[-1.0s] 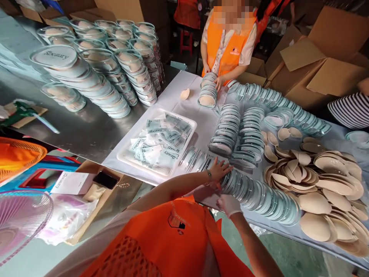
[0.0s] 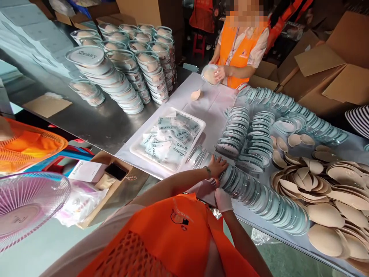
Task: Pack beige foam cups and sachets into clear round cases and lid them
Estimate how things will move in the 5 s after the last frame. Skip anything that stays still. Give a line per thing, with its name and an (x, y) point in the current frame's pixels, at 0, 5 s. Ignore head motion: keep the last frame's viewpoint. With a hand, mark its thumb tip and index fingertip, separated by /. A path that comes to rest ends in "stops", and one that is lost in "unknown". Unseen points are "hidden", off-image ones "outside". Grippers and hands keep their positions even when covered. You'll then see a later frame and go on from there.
row of clear round cases: (239, 185) (247, 194)
left hand: (221, 184)/(229, 165) (209, 171)/(208, 160)

